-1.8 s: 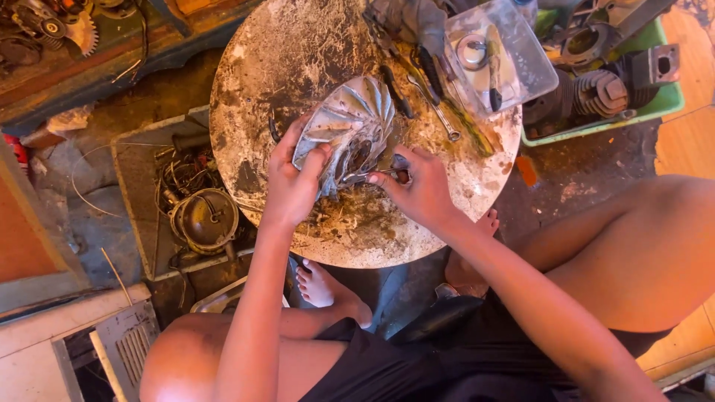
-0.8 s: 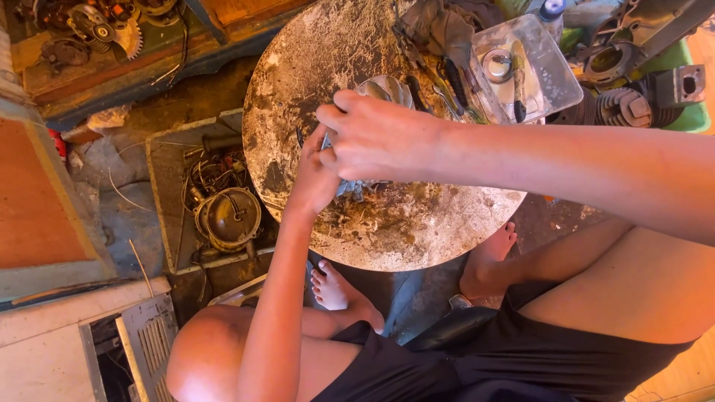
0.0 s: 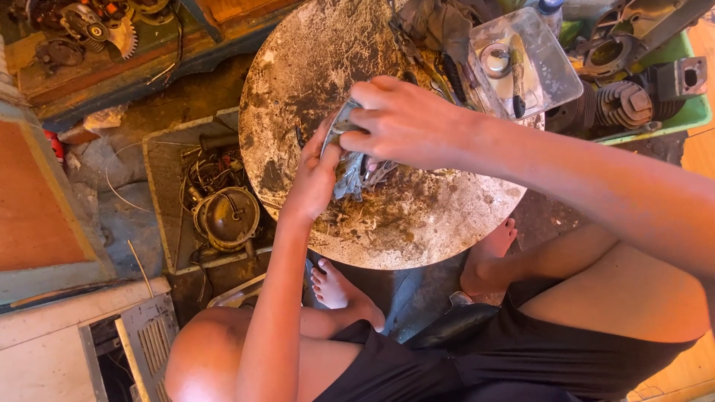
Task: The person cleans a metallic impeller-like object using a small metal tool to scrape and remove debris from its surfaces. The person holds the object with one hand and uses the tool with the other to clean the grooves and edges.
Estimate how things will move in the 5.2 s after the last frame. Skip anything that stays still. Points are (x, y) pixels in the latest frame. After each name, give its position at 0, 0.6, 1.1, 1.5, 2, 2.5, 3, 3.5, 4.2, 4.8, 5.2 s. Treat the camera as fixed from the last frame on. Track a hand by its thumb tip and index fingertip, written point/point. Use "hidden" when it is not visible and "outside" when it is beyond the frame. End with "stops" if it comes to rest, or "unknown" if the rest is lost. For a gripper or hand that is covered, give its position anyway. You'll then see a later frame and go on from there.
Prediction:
finned metal impeller: (360, 151) (370, 133) (368, 132) (360, 131) (358, 133) (346, 135) (345, 135) (350, 132) (358, 134) (351, 136) (344, 135)
small steel wrench: (370, 165) (385, 164) (394, 179) (388, 198) (391, 164) (360, 160) (367, 159) (362, 135) (386, 163) (389, 190) (376, 160)
left hand: (346, 134)/(360, 119) (331, 148)/(340, 119) (327, 153)/(329, 125) (337, 144)/(326, 117) (340, 143)/(332, 114) (341, 143)/(349, 118) (334, 150)/(340, 123) (340, 148)/(347, 117) (325, 160)/(332, 131) (322, 163)/(314, 136) (315, 161)/(316, 131)
right hand: (375, 154)/(358, 137) (387, 162)/(411, 147) (384, 179)/(409, 188) (379, 207)/(402, 194) (417, 145)/(410, 149) (397, 131)/(370, 138) (406, 137)/(386, 141) (392, 152)/(371, 156) (396, 155)/(402, 162) (392, 193)/(397, 202) (384, 150)/(383, 141)

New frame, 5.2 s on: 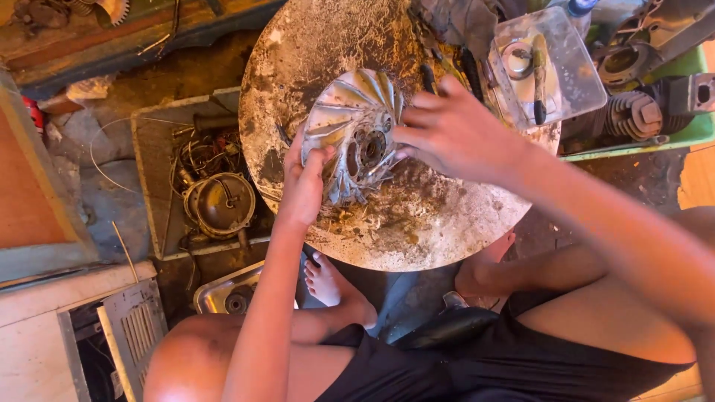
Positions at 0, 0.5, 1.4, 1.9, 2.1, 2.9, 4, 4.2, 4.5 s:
finned metal impeller: (354, 134) (348, 140) (367, 136) (364, 139) (364, 140) (341, 149) (354, 146) (353, 150) (350, 143)
small steel wrench: (389, 163) (390, 161) (393, 157) (400, 173) (398, 180) (398, 175) (367, 172) (367, 179) (380, 165)
left hand: (322, 161)/(324, 127) (334, 159)/(349, 132) (357, 149)/(362, 124) (332, 161)/(335, 131) (326, 169)/(325, 140) (308, 174)/(291, 147) (336, 164)/(348, 135) (340, 168)/(351, 138) (328, 166)/(336, 137)
right hand: (398, 153)/(398, 144) (389, 138)/(360, 153) (407, 144)/(386, 130) (395, 177)/(411, 182) (398, 187)/(415, 188) (408, 180)/(419, 175) (404, 134)/(376, 147) (403, 137)/(387, 155) (404, 145)/(393, 146)

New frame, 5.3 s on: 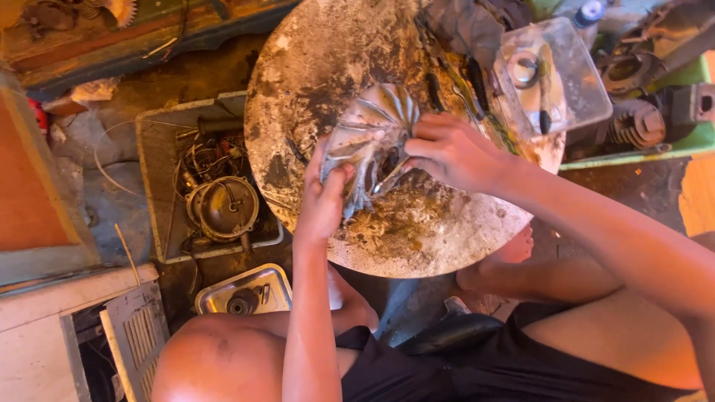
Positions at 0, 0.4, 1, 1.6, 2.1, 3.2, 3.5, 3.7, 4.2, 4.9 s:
small steel wrench: (394, 174) (397, 187) (385, 207) (389, 218) (398, 177) (381, 177) (385, 175) (381, 178) (385, 177) (404, 192)
left hand: (345, 169)/(353, 138) (333, 174)/(337, 142) (334, 175)/(335, 142) (350, 169)/(352, 133) (355, 165)/(363, 139) (351, 169)/(359, 146) (346, 173)/(352, 139) (349, 171)/(356, 139) (354, 171)/(361, 139) (337, 180)/(341, 150)
right hand: (409, 162)/(405, 161) (401, 188)/(407, 186) (385, 207)/(382, 227) (393, 216)/(386, 242) (436, 154)/(424, 149) (423, 134)/(391, 143) (418, 144)/(402, 153) (418, 138)/(399, 150) (413, 147)/(397, 155) (404, 193)/(414, 204)

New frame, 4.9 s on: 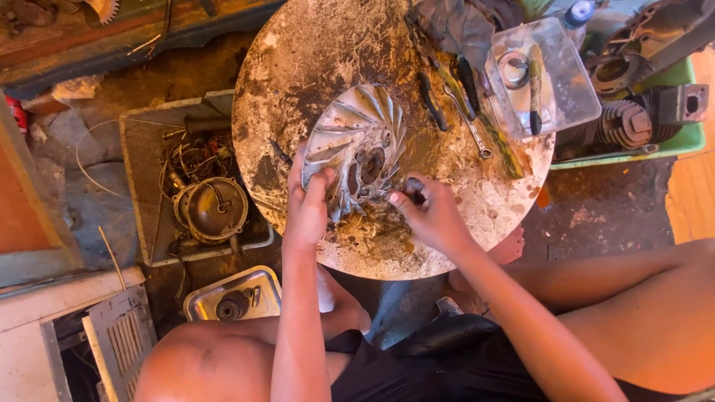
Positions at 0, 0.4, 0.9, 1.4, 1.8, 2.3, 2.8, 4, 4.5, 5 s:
small steel wrench: (391, 195) (376, 213) (368, 219) (370, 220) (412, 194) (370, 181) (367, 180) (390, 218) (362, 193) (361, 185)
left hand: (322, 183)/(326, 153) (327, 178)/(330, 143) (341, 172)/(347, 132) (329, 169)/(323, 135) (333, 170)/(338, 141) (346, 169)/(356, 145) (338, 167)/(350, 139) (327, 173)/(330, 139) (347, 178)/(355, 140) (342, 177)/(352, 143)
right hand: (391, 196)/(401, 208) (377, 210)/(380, 232) (374, 214)/(363, 241) (371, 227)/(370, 255) (424, 194)/(438, 180) (412, 150)/(395, 145) (392, 147)/(391, 147) (404, 230)/(404, 261) (398, 150)/(385, 152) (396, 137)/(379, 147)

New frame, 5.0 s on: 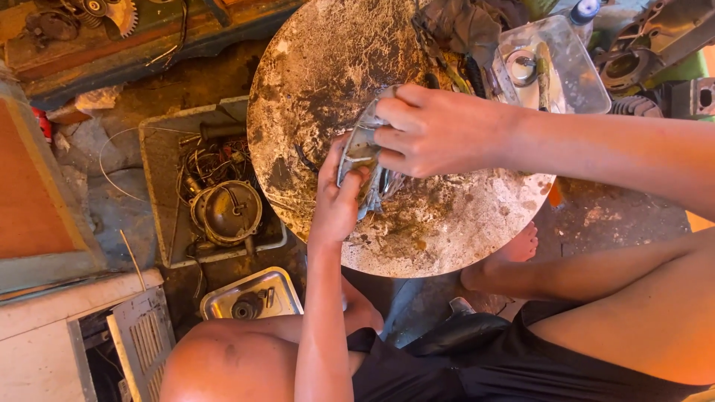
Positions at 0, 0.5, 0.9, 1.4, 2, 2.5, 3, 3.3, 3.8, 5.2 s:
finned metal impeller: (369, 152) (383, 143) (378, 153) (383, 149) (393, 147) (398, 150) (378, 150) (381, 149) (378, 149) (375, 150)
small steel wrench: (378, 182) (378, 189) (379, 193) (402, 176) (418, 187) (427, 182) (386, 197) (387, 191) (387, 184) (386, 179)
left hand: (359, 176)/(368, 142) (362, 166)/(369, 139) (370, 175)/(377, 147) (356, 176)/(363, 142) (358, 174)/(354, 141) (368, 174)/(374, 139) (361, 162)/(370, 136) (361, 154)/(375, 139) (372, 172)/(377, 145) (368, 167)/(375, 141)
right hand: (411, 135)/(395, 145) (386, 192)/(387, 192) (410, 162)/(393, 166) (406, 169)/(422, 154) (418, 188)/(437, 193) (433, 179)/(452, 174) (404, 155)/(387, 160) (394, 155)/(384, 163) (410, 141)/(405, 153) (423, 134)/(403, 141)

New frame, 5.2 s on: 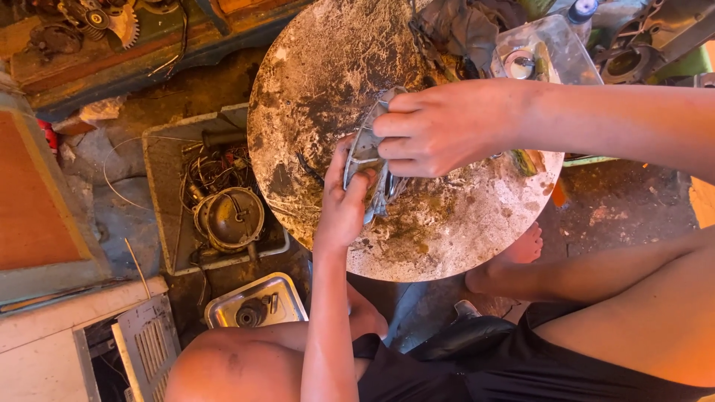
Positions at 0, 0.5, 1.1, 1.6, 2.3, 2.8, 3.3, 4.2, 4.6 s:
small steel wrench: (384, 183) (398, 169) (384, 179) (394, 176) (373, 201) (399, 170) (412, 158) (437, 182) (482, 179)
left hand: (366, 172)/(372, 145) (357, 172)/(361, 139) (363, 170)/(371, 145) (363, 174)/(371, 147) (361, 172)/(375, 141) (365, 172)/(370, 142) (346, 174)/(351, 141) (333, 169)/(318, 137) (344, 172)/(338, 139)
right hand: (420, 138)/(400, 146) (437, 127)/(415, 139) (410, 135)/(397, 142) (423, 137)/(409, 143) (404, 154)/(387, 169) (413, 143)/(412, 148) (405, 167)/(434, 131) (447, 192)/(452, 195) (475, 176)/(480, 180)

